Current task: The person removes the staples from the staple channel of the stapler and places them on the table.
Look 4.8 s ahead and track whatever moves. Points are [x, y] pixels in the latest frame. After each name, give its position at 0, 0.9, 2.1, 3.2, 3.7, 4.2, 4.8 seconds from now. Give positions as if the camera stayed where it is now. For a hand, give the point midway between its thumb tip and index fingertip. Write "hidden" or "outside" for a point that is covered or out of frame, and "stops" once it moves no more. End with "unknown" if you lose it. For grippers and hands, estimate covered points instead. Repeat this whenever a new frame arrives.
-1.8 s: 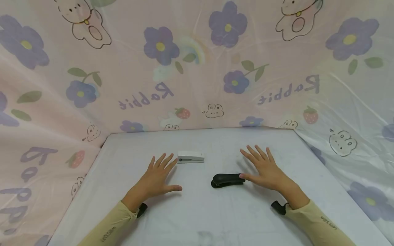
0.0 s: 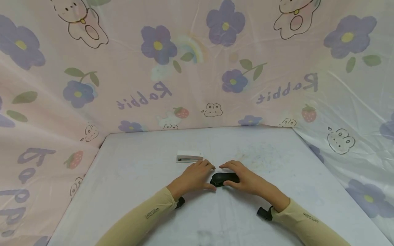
black stapler: [225, 178] [224, 177] [224, 177] [228, 180] [230, 179] [232, 179] [233, 179]
right hand: [224, 176] [221, 180] [222, 180] [240, 169] [248, 169] [255, 171] [253, 172]

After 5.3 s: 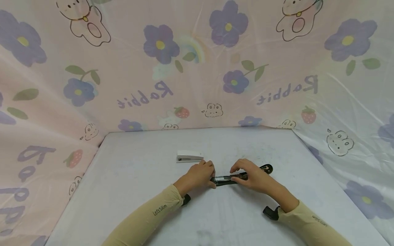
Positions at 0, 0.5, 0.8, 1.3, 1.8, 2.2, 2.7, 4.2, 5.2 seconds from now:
strip of staples: [222, 178] [222, 178] [222, 178] [221, 178] [221, 179] [220, 178] [219, 178] [227, 193] [228, 194]
left hand: [216, 185] [216, 185] [216, 185] [216, 185] [216, 185] [216, 185] [215, 185] [216, 184] [202, 175]
right hand: [234, 178] [230, 182] [230, 183] [227, 184] [227, 181] [226, 181] [224, 179] [234, 194] [228, 186]

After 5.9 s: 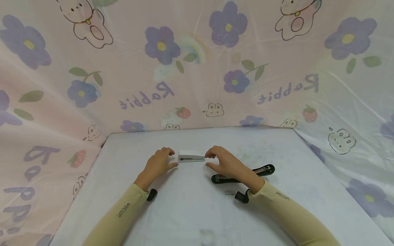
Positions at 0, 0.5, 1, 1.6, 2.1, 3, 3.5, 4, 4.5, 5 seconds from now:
right hand: [207, 162] [195, 157] [186, 155] [185, 155] [187, 151] [208, 145] [218, 148] [222, 154] [209, 150] [194, 157]

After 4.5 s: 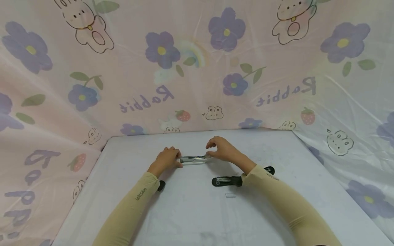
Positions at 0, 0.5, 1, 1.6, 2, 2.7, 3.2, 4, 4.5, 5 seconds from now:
strip of staples: [185, 158] [185, 158] [185, 158] [186, 158] [185, 158] [185, 158] [185, 156] [189, 163] [190, 166] [191, 170]
right hand: [208, 152] [194, 159] [191, 162] [190, 160] [189, 159] [187, 157] [190, 156] [194, 162] [195, 167] [194, 171]

